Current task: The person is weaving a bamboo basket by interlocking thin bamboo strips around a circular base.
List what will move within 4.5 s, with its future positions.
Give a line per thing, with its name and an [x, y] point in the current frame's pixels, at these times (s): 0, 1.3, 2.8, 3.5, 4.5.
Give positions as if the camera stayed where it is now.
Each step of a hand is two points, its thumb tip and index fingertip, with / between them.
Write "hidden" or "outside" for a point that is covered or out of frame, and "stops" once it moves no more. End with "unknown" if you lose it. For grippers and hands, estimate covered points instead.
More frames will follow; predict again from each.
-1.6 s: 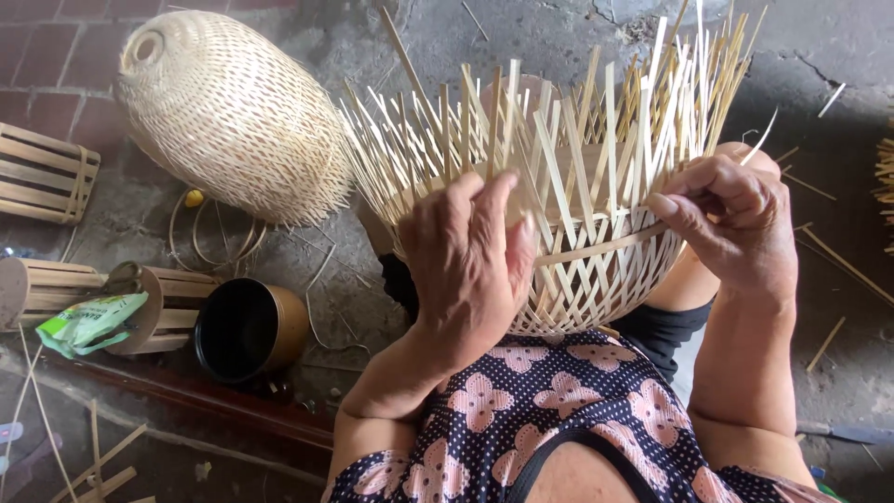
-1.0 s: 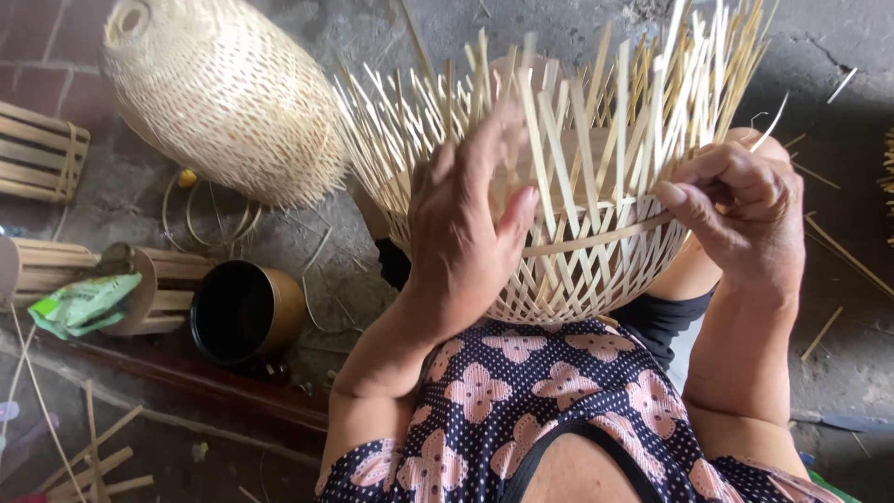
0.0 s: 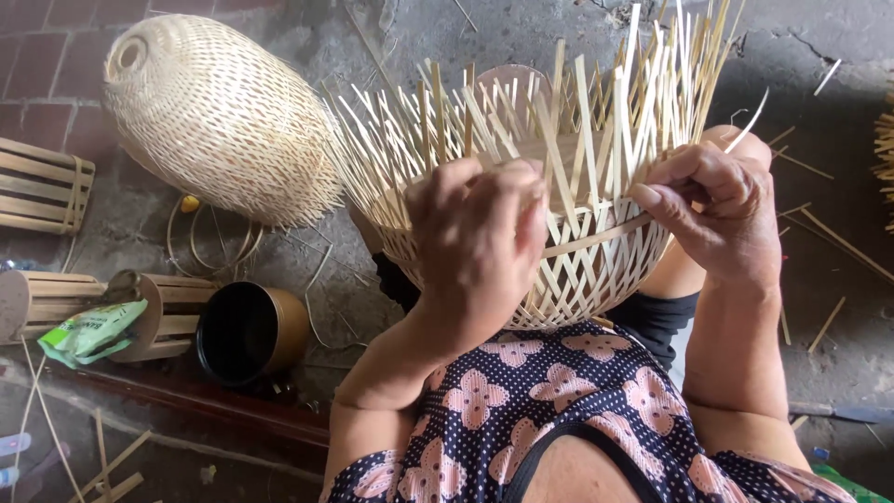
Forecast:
unfinished bamboo basket: [531, 204] [539, 210] [545, 206] [513, 214] [513, 217]
long thin bamboo strip: [719, 156] [728, 167] [730, 166] [702, 168] [706, 186]
left hand: [554, 194]/[549, 174] [592, 191]/[576, 132] [606, 188]/[598, 133] [510, 246]/[487, 257] [371, 238]/[384, 198]
right hand: [639, 195]/[653, 200] [631, 205]/[646, 204] [630, 204]/[647, 205] [634, 205]/[657, 208] [700, 205]/[697, 158]

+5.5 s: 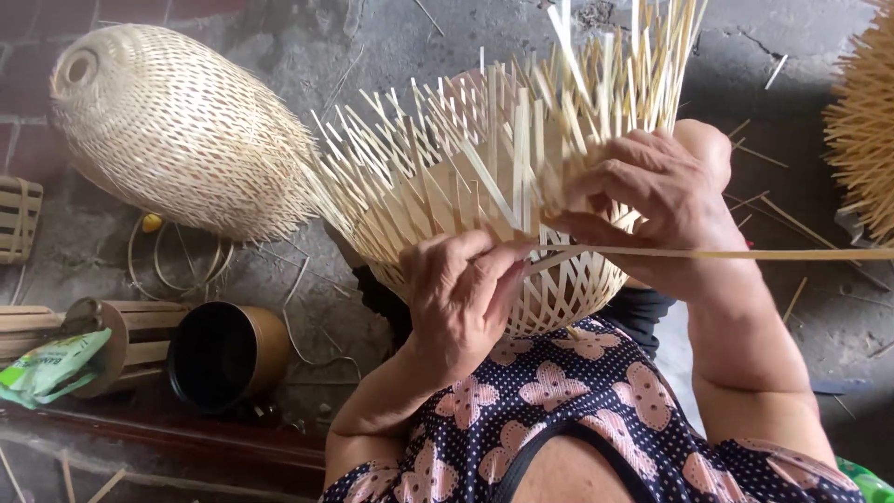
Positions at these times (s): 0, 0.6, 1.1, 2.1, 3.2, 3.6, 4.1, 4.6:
unfinished bamboo basket: [496, 207] [482, 214] [477, 215] [478, 211] [480, 214] [483, 215] [491, 214] [498, 220]
long thin bamboo strip: [712, 254] [690, 286] [691, 269] [693, 235] [672, 166] [678, 155] [657, 150] [678, 123]
left hand: [533, 267]/[521, 245] [532, 260]/[517, 250] [538, 258]/[510, 249] [519, 252]/[500, 246] [517, 245]/[505, 235] [522, 247]/[508, 235] [512, 237]/[481, 214] [543, 232]/[516, 228]
right hand: [544, 227]/[561, 191] [537, 220]/[579, 213] [557, 234]/[558, 230] [538, 246]/[557, 227] [603, 211]/[567, 196] [587, 200]/[578, 194] [610, 195]/[622, 189] [604, 315]/[615, 253]

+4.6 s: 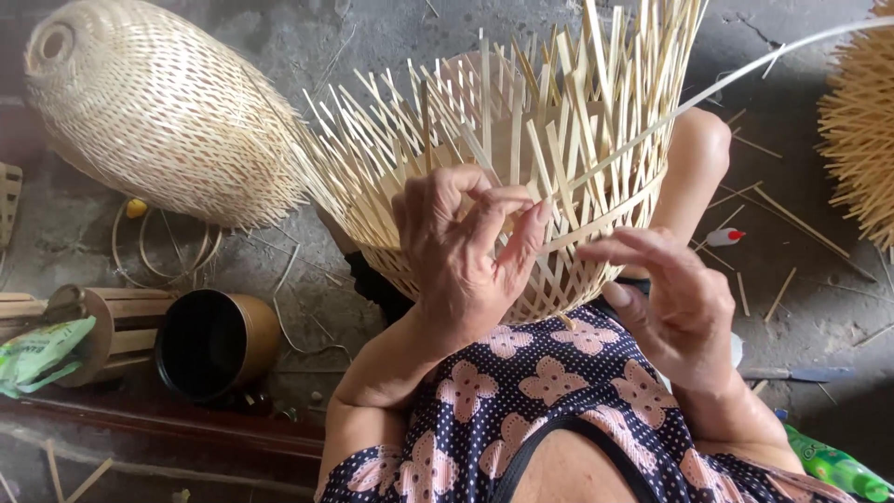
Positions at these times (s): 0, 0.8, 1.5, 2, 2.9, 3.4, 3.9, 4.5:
long thin bamboo strip: [705, 94] [688, 111] [659, 115] [643, 117] [727, 133] [703, 129] [741, 130] [743, 247]
left hand: [550, 208]/[523, 202] [503, 223]/[478, 203] [518, 335]/[489, 286] [513, 342]/[497, 273] [555, 269]/[525, 234] [533, 213]/[494, 208] [550, 246]/[521, 228] [584, 236]/[573, 231]
right hand: [609, 296]/[625, 232] [613, 264]/[620, 260] [536, 252]/[530, 241] [538, 247]/[539, 229] [594, 202]/[625, 193] [592, 205]/[629, 193] [596, 203]/[629, 188] [591, 210]/[609, 191]

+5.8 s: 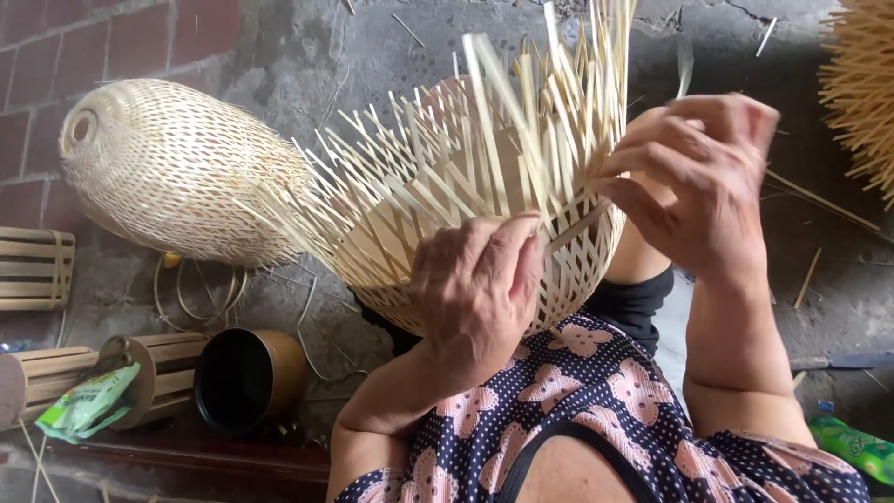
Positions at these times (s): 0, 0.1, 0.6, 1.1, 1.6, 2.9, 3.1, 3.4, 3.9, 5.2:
unfinished bamboo basket: [468, 212] [469, 215] [481, 212] [490, 212] [482, 229] [473, 215] [469, 216] [468, 216] [467, 213] [482, 212]
long thin bamboo strip: [677, 112] [671, 140] [673, 111] [703, 128] [661, 157] [644, 162] stops
left hand: [542, 233]/[524, 222] [544, 228]/[520, 228] [539, 221]/[520, 228] [331, 262]/[292, 242] [334, 260]/[347, 229] [475, 240]/[453, 252] [473, 238]/[451, 249] [477, 236]/[453, 246] [466, 227]/[447, 236] [476, 233]/[456, 234]
right hand: [587, 182]/[606, 163] [577, 191]/[588, 172] [578, 197]/[609, 183] [686, 159]/[692, 142] [664, 180]/[649, 141] [557, 345]/[548, 263] [560, 336]/[562, 254] [555, 344]/[549, 256] [550, 342]/[541, 248] [537, 356]/[532, 254]

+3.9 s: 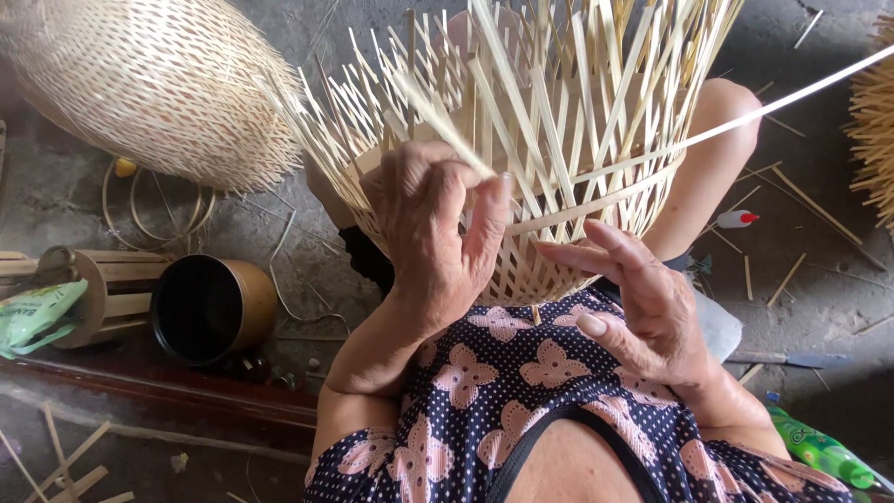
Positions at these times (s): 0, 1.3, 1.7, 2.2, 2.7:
unfinished bamboo basket: [514, 161] [530, 162] [522, 171] [518, 179] [497, 178]
long thin bamboo strip: [719, 130] [719, 130] [770, 122] [746, 130] [714, 102]
left hand: [509, 177]/[483, 185] [517, 186]/[491, 184] [522, 208]/[483, 194] [552, 259]/[489, 230] [427, 211]/[409, 193]
right hand: [580, 321]/[588, 215] [561, 333]/[581, 221] [614, 185]/[648, 151] [615, 183]/[646, 175] [629, 170]/[663, 160]

